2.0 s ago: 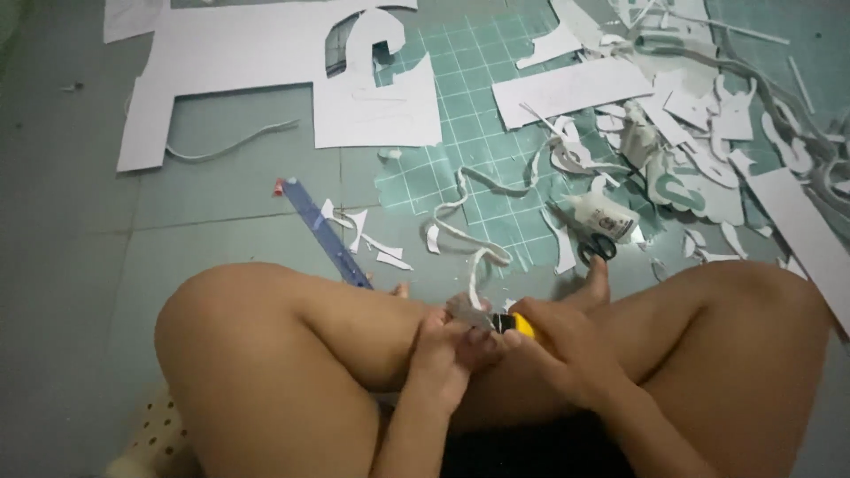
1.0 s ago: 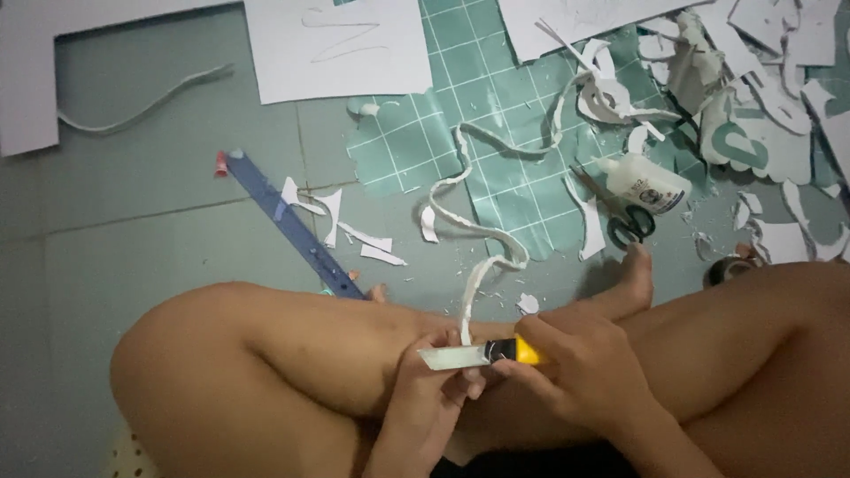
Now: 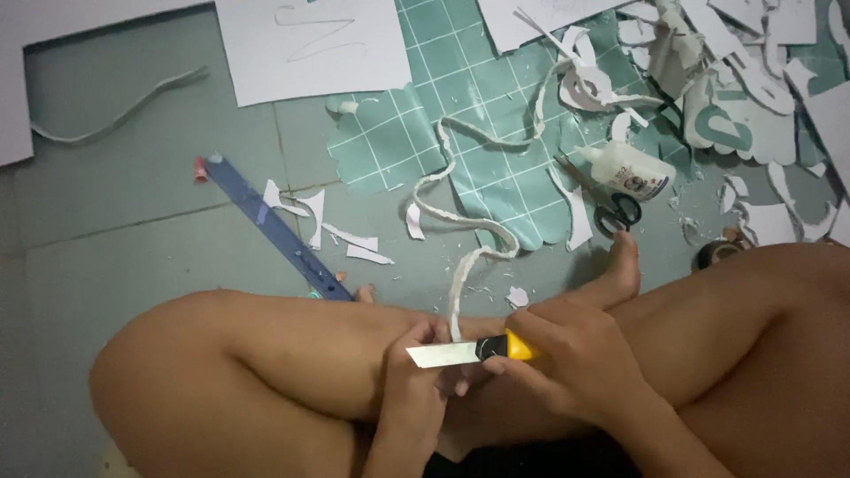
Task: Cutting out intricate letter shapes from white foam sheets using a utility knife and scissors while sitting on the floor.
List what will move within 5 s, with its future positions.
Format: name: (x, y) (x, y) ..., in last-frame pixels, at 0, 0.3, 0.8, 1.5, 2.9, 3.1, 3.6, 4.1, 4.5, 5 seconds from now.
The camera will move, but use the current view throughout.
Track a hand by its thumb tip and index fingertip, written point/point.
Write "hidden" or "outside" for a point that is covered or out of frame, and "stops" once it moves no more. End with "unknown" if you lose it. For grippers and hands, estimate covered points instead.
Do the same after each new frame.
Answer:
yellow utility knife: (494, 347) (491, 343) (496, 335) (513, 308) (497, 325) (494, 322) (500, 334) (490, 324) (502, 303) (494, 331)
left hand: (443, 334)/(450, 339) (458, 338)/(453, 342) (454, 343)/(456, 339) (460, 332)/(467, 349) (456, 331)/(454, 311) (456, 328)/(453, 307) (461, 335)/(457, 336) (458, 330)/(458, 314) (463, 338)/(471, 336) (454, 338)/(451, 321)
right hand: (492, 365)/(515, 341) (488, 359)/(516, 340) (499, 351)/(516, 329) (515, 320)/(534, 315) (493, 338)/(529, 331) (491, 333)/(525, 327) (498, 346)/(528, 334) (487, 337)/(519, 324) (498, 306)/(528, 305) (494, 345)/(524, 336)

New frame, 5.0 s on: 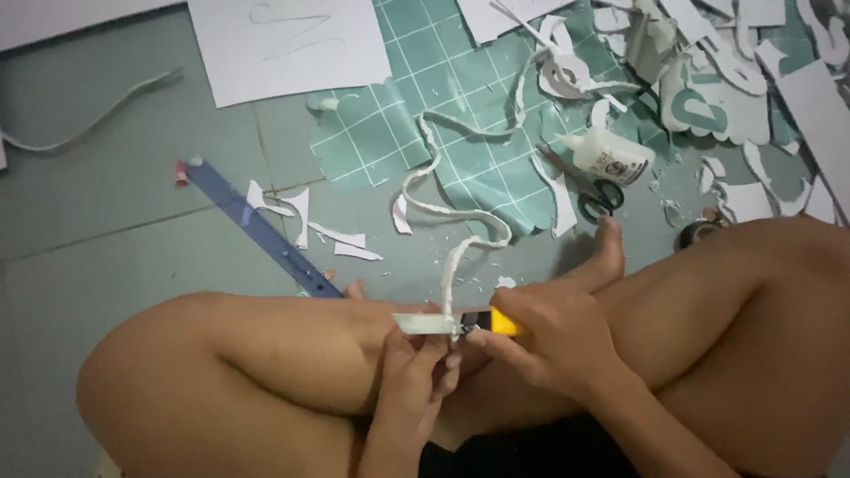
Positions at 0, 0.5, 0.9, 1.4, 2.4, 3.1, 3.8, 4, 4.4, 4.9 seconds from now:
yellow utility knife: (478, 320) (484, 278) (478, 322) (481, 297) (481, 332) (475, 326) (471, 338) (473, 321) (473, 335) (478, 296)
left hand: (441, 329)/(438, 312) (448, 327)/(457, 337) (442, 324)/(441, 311) (435, 318)/(446, 330) (437, 323)/(432, 328) (444, 335)/(438, 326) (427, 312)/(433, 331) (436, 334)/(435, 329) (436, 324)/(432, 334) (441, 331)/(443, 339)
right hand: (479, 334)/(509, 323) (479, 294)/(510, 299) (478, 337)/(508, 326) (483, 311)/(509, 309) (482, 349)/(501, 325) (472, 340)/(503, 325) (469, 352)/(496, 330) (468, 337)/(500, 324) (470, 350)/(498, 330) (479, 311)/(509, 310)

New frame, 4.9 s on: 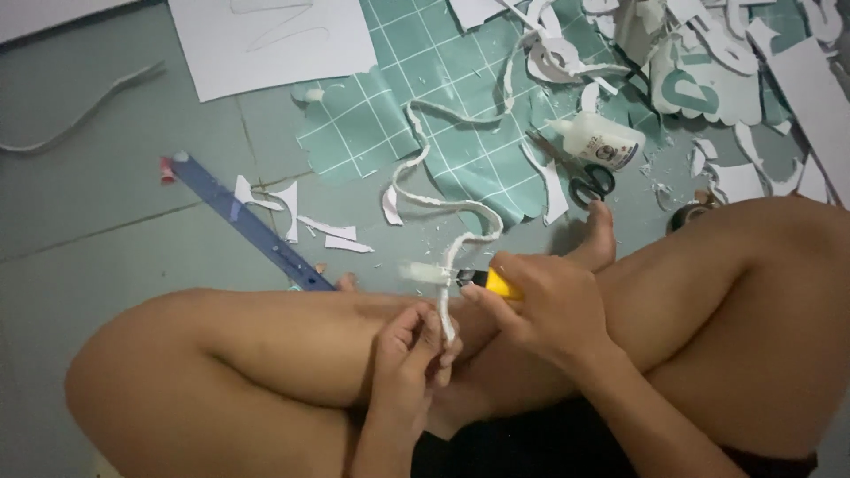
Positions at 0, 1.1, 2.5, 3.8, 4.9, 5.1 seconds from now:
yellow utility knife: (475, 279) (469, 314) (471, 275) (477, 305) (471, 283) (465, 314)
left hand: (438, 315)/(441, 323) (441, 314)/(430, 320) (437, 310)/(446, 309) (427, 311)/(423, 316) (426, 305)/(427, 313) (428, 303)/(429, 308)
right hand: (477, 294)/(508, 292) (465, 331)/(493, 304) (467, 292)/(501, 289) (475, 320)/(497, 300) (472, 294)/(503, 290) (466, 324)/(493, 308)

